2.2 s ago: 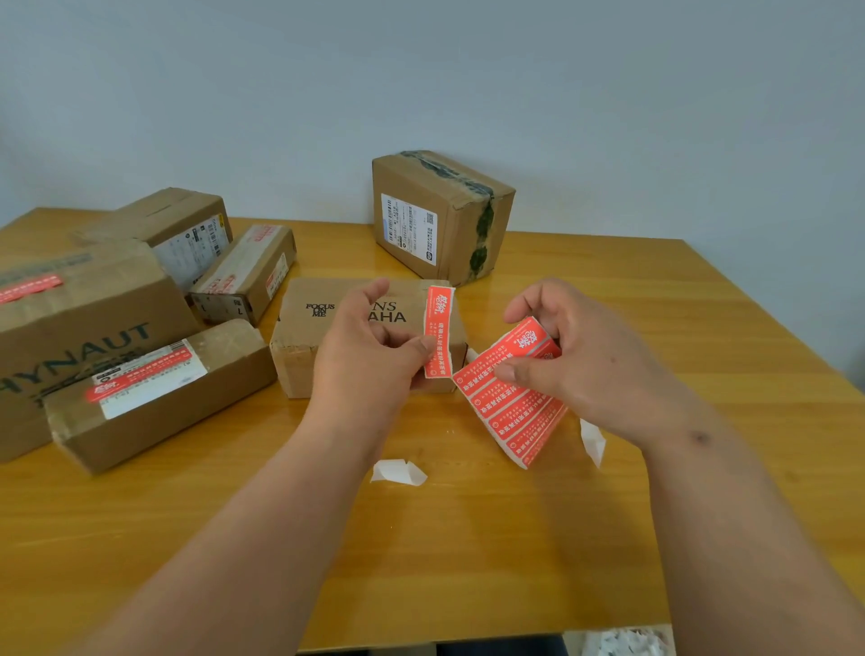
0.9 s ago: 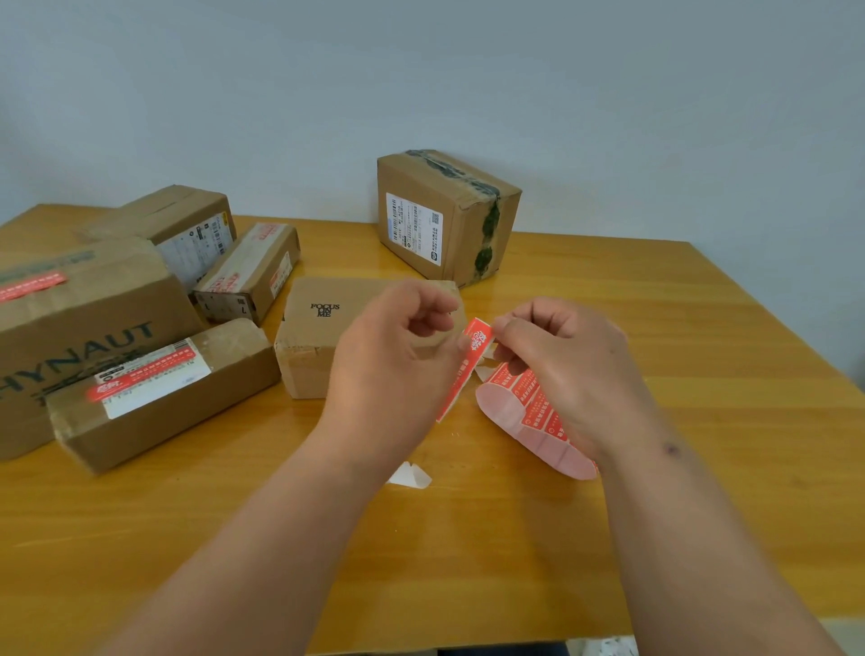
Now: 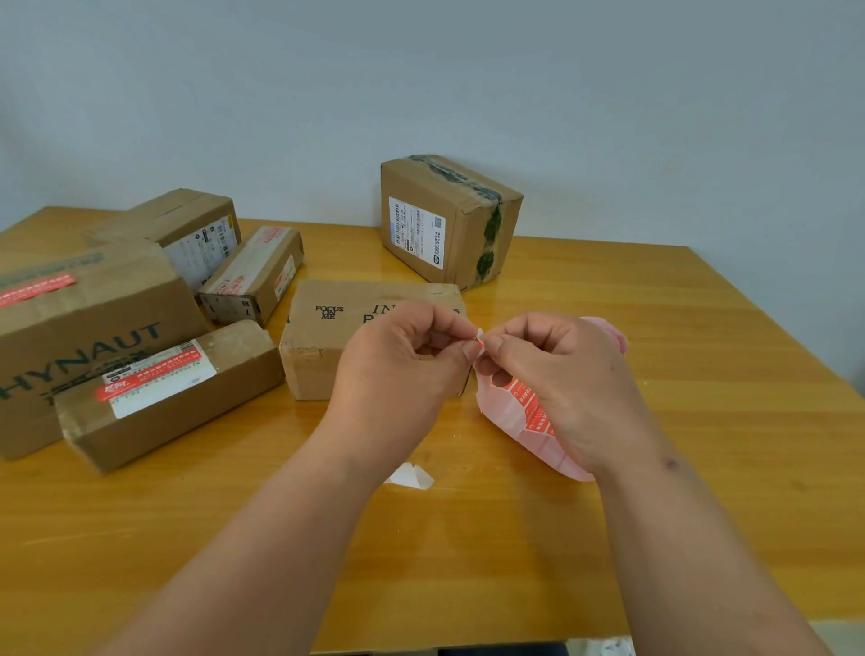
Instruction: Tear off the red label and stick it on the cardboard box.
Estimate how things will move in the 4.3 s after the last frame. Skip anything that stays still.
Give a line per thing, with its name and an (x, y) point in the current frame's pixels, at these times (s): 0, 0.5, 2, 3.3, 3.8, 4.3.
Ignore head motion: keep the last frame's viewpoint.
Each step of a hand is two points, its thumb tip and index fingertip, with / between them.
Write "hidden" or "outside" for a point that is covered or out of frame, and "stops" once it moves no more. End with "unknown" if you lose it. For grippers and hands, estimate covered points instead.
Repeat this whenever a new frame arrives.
red label: (478, 344) (478, 368) (413, 320) (425, 352) (394, 348) (383, 275)
white backing paper scrap: hidden hidden (462, 357) (493, 448) stops
left hand: (475, 344)/(478, 338) (479, 349)/(488, 344) (371, 298)/(375, 276) (397, 344)/(402, 335) (359, 339)/(377, 333) (352, 277)/(361, 273)
right hand: (484, 333)/(477, 356) (485, 339)/(476, 358) (478, 350)/(489, 366) (449, 339)/(445, 325) (424, 339)/(415, 341) (408, 257)/(397, 260)

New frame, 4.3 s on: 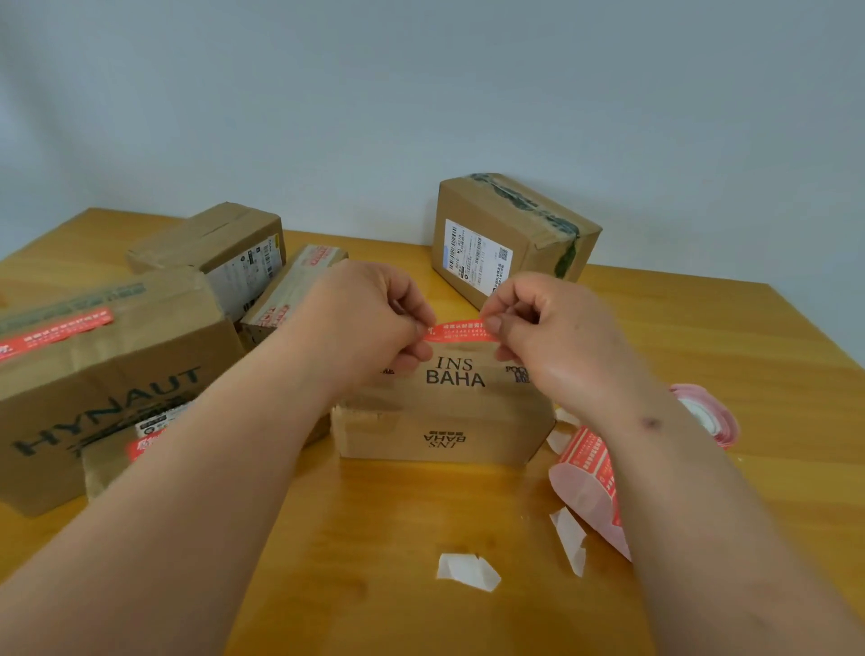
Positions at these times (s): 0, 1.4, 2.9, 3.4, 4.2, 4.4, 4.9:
red label: (457, 331) (449, 345) (435, 360) stops
left hand: (420, 331)/(432, 328) (421, 330)/(421, 295) (401, 334)/(412, 296) (402, 335)/(409, 299) (395, 338)/(406, 295) (400, 339)/(404, 300) (414, 335)/(407, 301)
right hand: (486, 311)/(476, 317) (478, 328)/(488, 301) (453, 337)/(460, 326) (456, 337)/(459, 329) (472, 342)/(469, 323) (469, 335)/(468, 326) (439, 335)/(469, 324)

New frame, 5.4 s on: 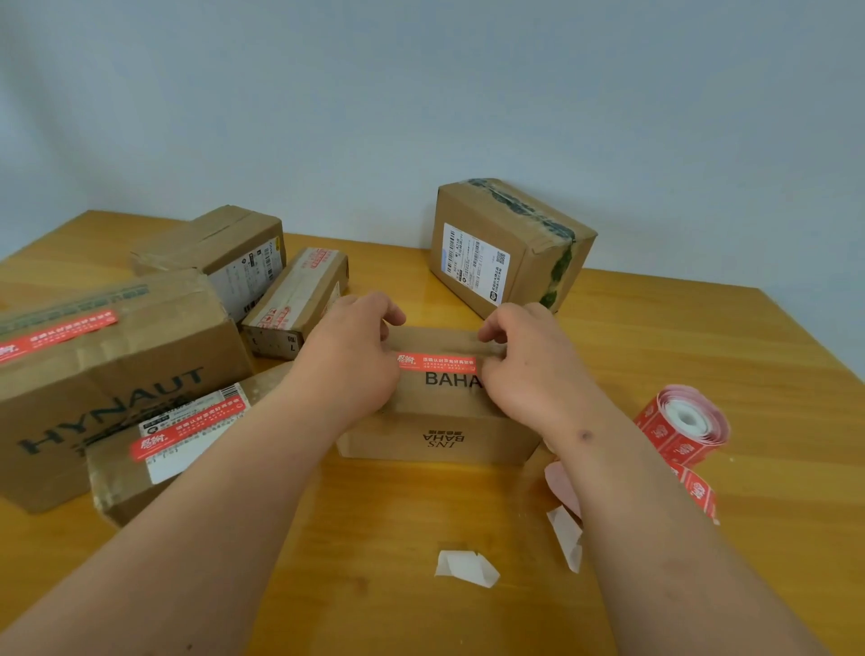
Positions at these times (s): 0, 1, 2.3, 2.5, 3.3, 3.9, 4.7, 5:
red label: (437, 363) (429, 377) (394, 255) stops
roll of red labels with loose strip: (681, 429) (681, 429) (681, 429) (681, 429) (681, 429) (681, 429) (679, 415) (577, 445)
INS BAHA cardboard box: (438, 402) (428, 413) (393, 279) (397, 278) (401, 290) stops
small narrow box with white and red tape: (297, 299) (297, 299) (312, 276) (307, 274) (454, 423) (443, 482) (399, 474) (399, 474)
left hand: (393, 346)/(402, 307) (440, 433)/(408, 354) (330, 316)/(320, 272) (327, 330)/(320, 285) (417, 457)/(430, 372) (372, 465)/(424, 398) (477, 449)/(509, 407) (624, 503)/(606, 408)
right hand: (474, 351)/(472, 328) (482, 438)/(454, 342) (404, 310)/(416, 272) (417, 314)/(426, 280) (487, 419)/(472, 340) (472, 463)/(458, 444) (627, 448)/(604, 431) (631, 448)/(600, 419)

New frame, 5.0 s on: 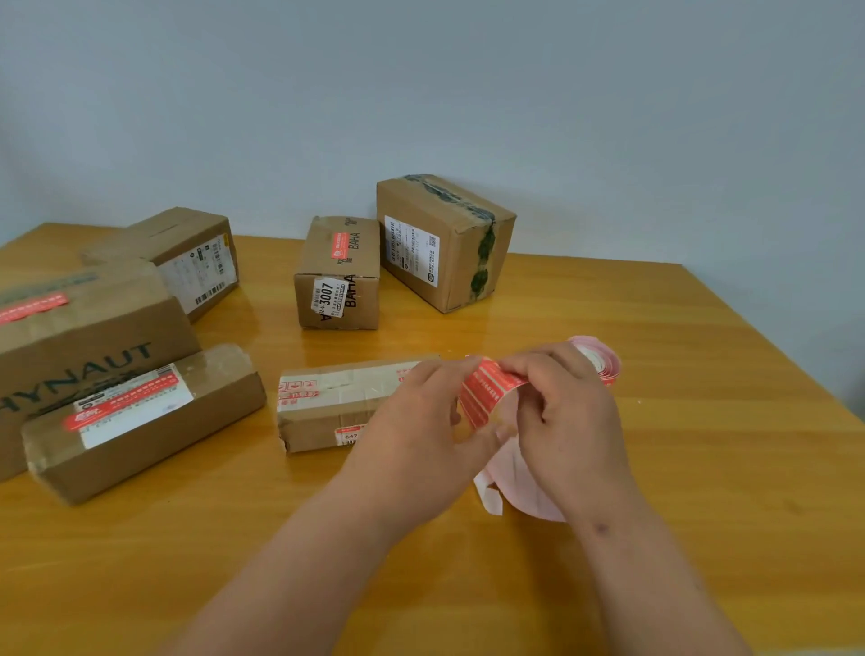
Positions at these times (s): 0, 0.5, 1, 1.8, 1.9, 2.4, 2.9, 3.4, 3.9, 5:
red label: hidden hidden hidden hidden hidden (469, 399) (473, 415) (474, 427) (471, 432) (468, 408)
roll of red labels with loose strip: (495, 392) (501, 438) (509, 401) (483, 393) (496, 401) (515, 423) (512, 425) (512, 432) (509, 438) (514, 431)
left hand: (510, 417)/(497, 345) (452, 411)/(475, 371) (438, 399)/(452, 340) (458, 351)/(413, 293) (484, 366)/(461, 295) (483, 358)/(457, 315) (492, 358)/(479, 310) (492, 360)/(480, 324) (488, 371)/(473, 342) (484, 363)/(451, 326)
right hand: (524, 380)/(499, 358) (527, 346)/(540, 329) (546, 322)/(517, 335) (509, 360)/(512, 351) (498, 360)/(497, 314) (479, 363)/(481, 346) (473, 369)/(493, 381) (477, 377)/(506, 400) (477, 388)/(500, 404) (482, 391)/(510, 402)

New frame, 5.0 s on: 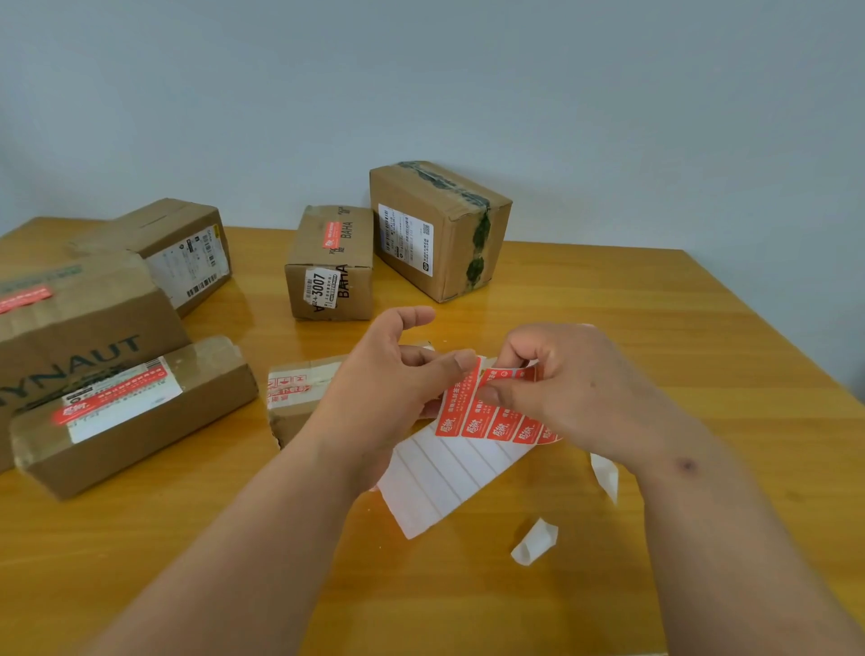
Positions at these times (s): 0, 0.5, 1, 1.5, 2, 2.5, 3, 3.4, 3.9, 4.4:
red label: (458, 399) (458, 393) (457, 388) (460, 379) (431, 364) (433, 356) (458, 332) (444, 339) (438, 351) (441, 397)
roll of red labels with loose strip: (507, 422) (514, 427) (515, 430) (519, 423) (528, 411) (509, 447) stops
left hand: (474, 353)/(441, 315) (472, 361)/(440, 306) (473, 364)/(434, 296) (484, 371)/(431, 299) (447, 358)/(398, 288) (448, 345)/(404, 291) (446, 387)/(413, 319) (437, 390)/(410, 318) (437, 392)/(406, 324) (445, 385)/(407, 312)
right hand: (473, 382)/(501, 392) (465, 395)/(483, 386) (468, 404)/(485, 388) (473, 397)/(494, 388) (494, 383)/(508, 375) (476, 336)/(485, 328) (453, 361)/(451, 369) (441, 371)/(437, 363) (434, 371)/(453, 331) (436, 378)/(433, 385)

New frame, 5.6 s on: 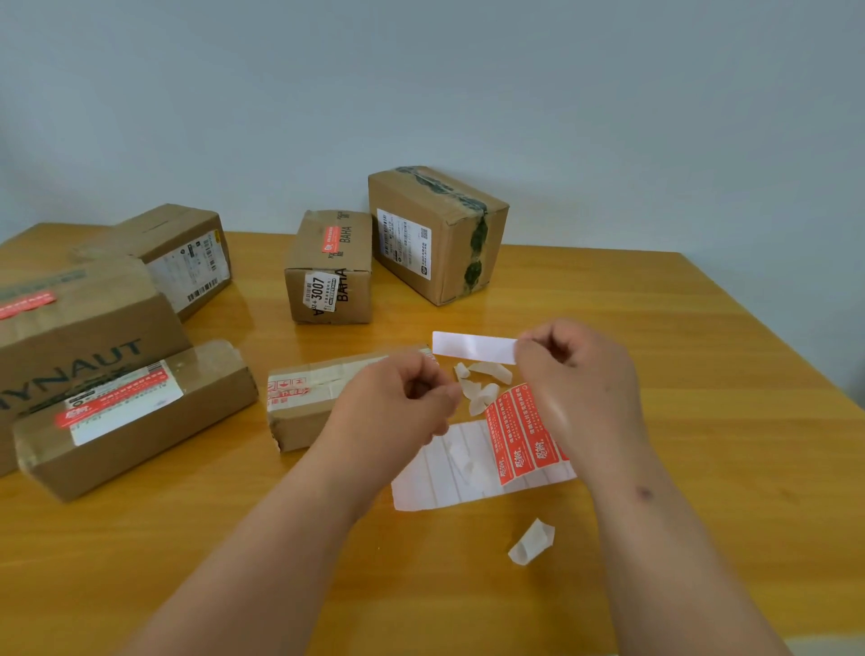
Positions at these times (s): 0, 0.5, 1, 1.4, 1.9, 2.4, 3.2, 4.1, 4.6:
red label: (476, 348) (409, 355) (405, 388) (371, 382) (341, 342) (348, 367) (354, 379) stops
white backing paper scrap: (461, 453) (464, 473) (464, 473) (464, 473) (464, 473) (464, 473) hidden hidden hidden
left hand: (460, 383)/(460, 394) (414, 374)/(428, 375) (411, 397)/(421, 381) (357, 400)/(364, 388) (315, 347)/(324, 303) (327, 360)/(326, 317) (333, 366)/(327, 315) (317, 369)/(314, 320) (332, 367)/(315, 322)
right hand: (525, 338)/(512, 357) (420, 384)/(407, 379) (413, 362)/(410, 365) (393, 354)/(394, 357) (369, 315)/(370, 321) (380, 348)/(371, 338) (376, 357)/(371, 351) (380, 360)/(385, 334) (360, 353)/(381, 333)

